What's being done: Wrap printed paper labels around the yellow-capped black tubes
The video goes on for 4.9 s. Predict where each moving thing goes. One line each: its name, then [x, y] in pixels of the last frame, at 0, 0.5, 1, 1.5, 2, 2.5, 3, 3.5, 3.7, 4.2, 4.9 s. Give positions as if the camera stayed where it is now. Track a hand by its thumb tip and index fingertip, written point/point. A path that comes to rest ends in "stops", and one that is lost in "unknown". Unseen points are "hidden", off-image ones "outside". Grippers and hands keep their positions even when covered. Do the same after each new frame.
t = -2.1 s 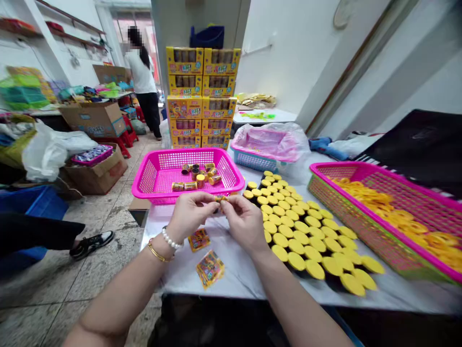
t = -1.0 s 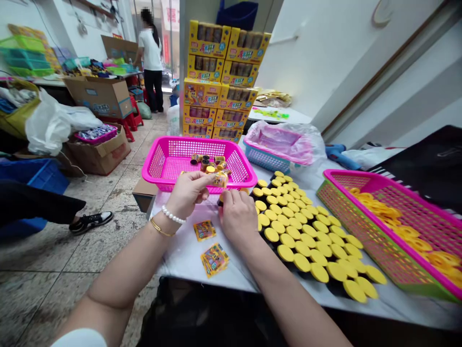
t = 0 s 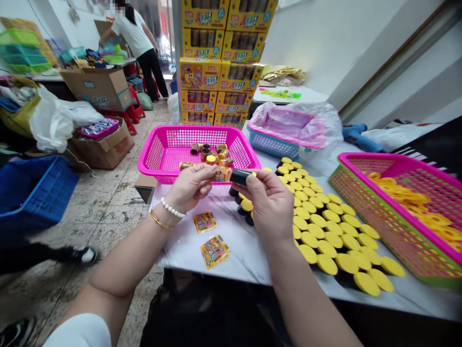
printed yellow label: [222, 174] [225, 176] [226, 179] [222, 177] [219, 179] [215, 178] [220, 180] [222, 189] [216, 156] [216, 171] hidden
yellow-capped black tube: [242, 177] [242, 179] [241, 182] [238, 184] [223, 181] [218, 179] [222, 181] [223, 190] [216, 156] [216, 171] hidden
printed yellow label: hidden hidden hidden hidden hidden hidden hidden hidden hidden [210, 251] [227, 180]
left hand: [221, 167]/[210, 175] [224, 167]/[213, 174] [225, 172]/[216, 180] [234, 185]/[232, 172] [234, 190]/[229, 181] [236, 182]/[224, 185] [233, 188]/[225, 184] [222, 171]/[225, 184] [219, 166]/[211, 162] [218, 169]/[209, 177] [223, 173]/[219, 185]
right hand: [248, 176]/[248, 175] [252, 174]/[248, 178] [246, 178]/[248, 179] [236, 192]/[243, 173] [226, 190]/[229, 183] [228, 187]/[229, 178] [229, 186]/[231, 187] [223, 195]/[225, 178] [224, 168]/[235, 147] [207, 221]/[204, 228] [233, 187]/[235, 177]

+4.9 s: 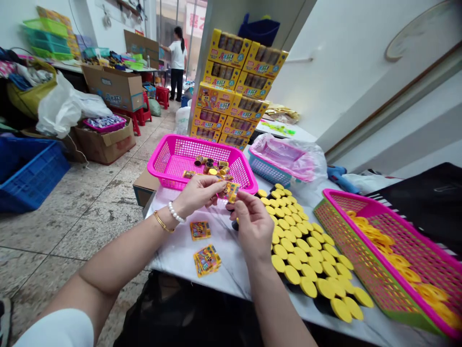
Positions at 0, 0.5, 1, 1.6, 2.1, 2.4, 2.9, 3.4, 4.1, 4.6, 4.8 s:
printed yellow label: [230, 192] [242, 195] [238, 201] [237, 202] [234, 203] [235, 206] [235, 198] [230, 193] [230, 193] [232, 193] [235, 196]
yellow-capped black tube: hidden hidden hidden hidden hidden hidden [252, 231] [254, 209] [245, 198] stops
left hand: [230, 184]/[223, 195] [240, 188]/[227, 207] [230, 178]/[220, 194] [237, 192]/[231, 199] [239, 195]/[233, 197] [240, 203]/[233, 205] [236, 193]/[229, 198] [232, 189]/[226, 190] [232, 187]/[225, 191] [234, 189]/[228, 192] [235, 190]/[230, 193]
right hand: [237, 199]/[239, 191] [240, 199]/[235, 205] [248, 195]/[239, 209] [248, 196]/[238, 211] [246, 198]/[239, 214] [238, 200]/[233, 214] [240, 221]/[251, 219] [255, 210]/[256, 198] [248, 196]/[252, 195] [250, 197]/[255, 197] [252, 199]/[253, 198]

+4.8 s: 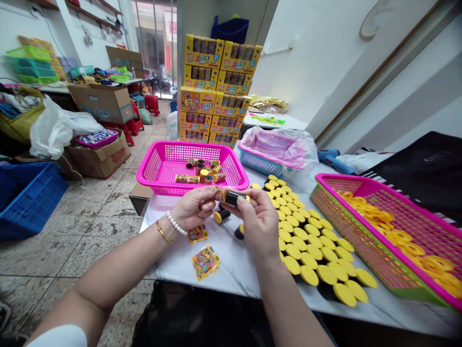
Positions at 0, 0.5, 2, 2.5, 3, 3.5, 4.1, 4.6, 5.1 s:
printed yellow label: [224, 196] [236, 193] [217, 205] [218, 206] [219, 200] [220, 203] hidden hidden hidden
yellow-capped black tube: [235, 199] [247, 196] [220, 207] [220, 208] [222, 202] [222, 205] hidden hidden hidden
yellow-capped black tube: [221, 216] [221, 216] [221, 216] [221, 216] [221, 216] [221, 216] [217, 218] [215, 227] [215, 228]
printed yellow label: hidden hidden hidden hidden hidden hidden hidden [208, 213] [231, 172]
left hand: [222, 190]/[219, 194] [221, 186]/[219, 188] [223, 186]/[216, 199] [224, 187]/[214, 204] [222, 185]/[222, 200] [222, 184]/[220, 205] [204, 226]/[197, 221] [204, 217]/[201, 213] [233, 167]/[222, 162]
right hand: [238, 197]/[241, 196] [240, 201]/[252, 194] [219, 211]/[219, 197] [226, 210]/[228, 203] [223, 201]/[223, 192] [225, 199]/[223, 191] [214, 223]/[217, 217] [219, 224]/[213, 224] [247, 172]/[236, 174]

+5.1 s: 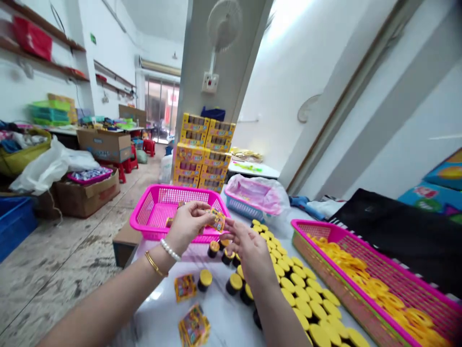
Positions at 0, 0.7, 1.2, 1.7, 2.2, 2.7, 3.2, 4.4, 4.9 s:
printed yellow label: [218, 221] [226, 231] [226, 231] [215, 238] [191, 264] [167, 287] [157, 286] [174, 263] [173, 266]
yellow-capped black tube: hidden hidden hidden hidden hidden hidden [213, 262] [190, 265] [183, 270]
left hand: [219, 217]/[211, 211] [217, 220]/[215, 229] [221, 224]/[213, 227] [204, 235]/[196, 232] [172, 262]/[167, 261] [163, 287]/[160, 292] [165, 281]/[163, 284] [168, 261]/[165, 264] [170, 263]/[167, 266]
right hand: [231, 222]/[223, 222] [232, 230]/[223, 241] [228, 233]/[222, 244] [219, 242]/[215, 250] [197, 267]/[205, 292] unknown

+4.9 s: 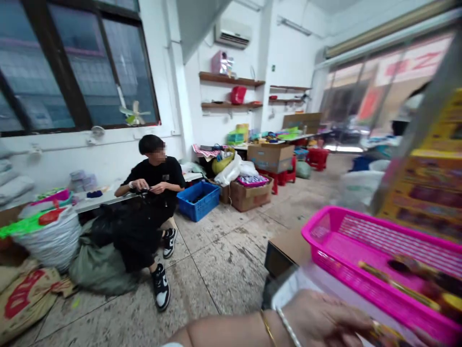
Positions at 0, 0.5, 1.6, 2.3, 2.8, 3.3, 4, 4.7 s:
printed yellow label: [383, 335] [357, 328] [377, 337] [376, 345] [395, 334] outside outside hidden
yellow-capped black tube: outside outside outside outside [411, 344] outside outside hidden
left hand: [376, 325]/[367, 324] [374, 333]/[366, 337] [378, 325]/[373, 333] outside outside/[415, 346] [389, 327]/outside [378, 315]/outside outside

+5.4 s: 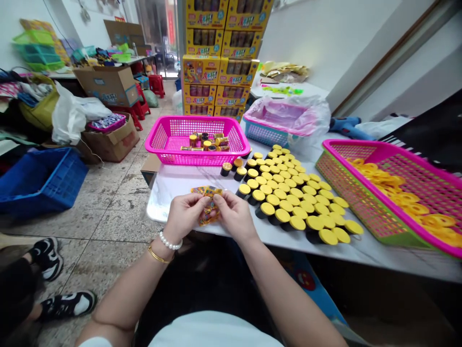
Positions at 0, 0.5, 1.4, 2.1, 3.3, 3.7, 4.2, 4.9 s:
printed yellow label: [210, 202] [206, 203] [220, 212] [212, 232] [209, 228] [212, 221] [211, 221] [216, 219]
yellow-capped black tube: hidden hidden hidden hidden [246, 222] [231, 222] [226, 224] [232, 219]
left hand: [210, 197]/[207, 209] [203, 193]/[199, 200] [203, 218]/[202, 217] [203, 227]/[199, 231] [208, 227]/[200, 227] [211, 220]/[205, 221] [210, 215]/[204, 218] [213, 215]/[206, 217]
right hand: [214, 192]/[214, 199] [211, 198]/[219, 210] [218, 210]/[223, 222] [219, 229]/[223, 246] [250, 222]/[251, 204] [233, 222]/[231, 214] [229, 223]/[229, 217] [233, 217]/[236, 214]

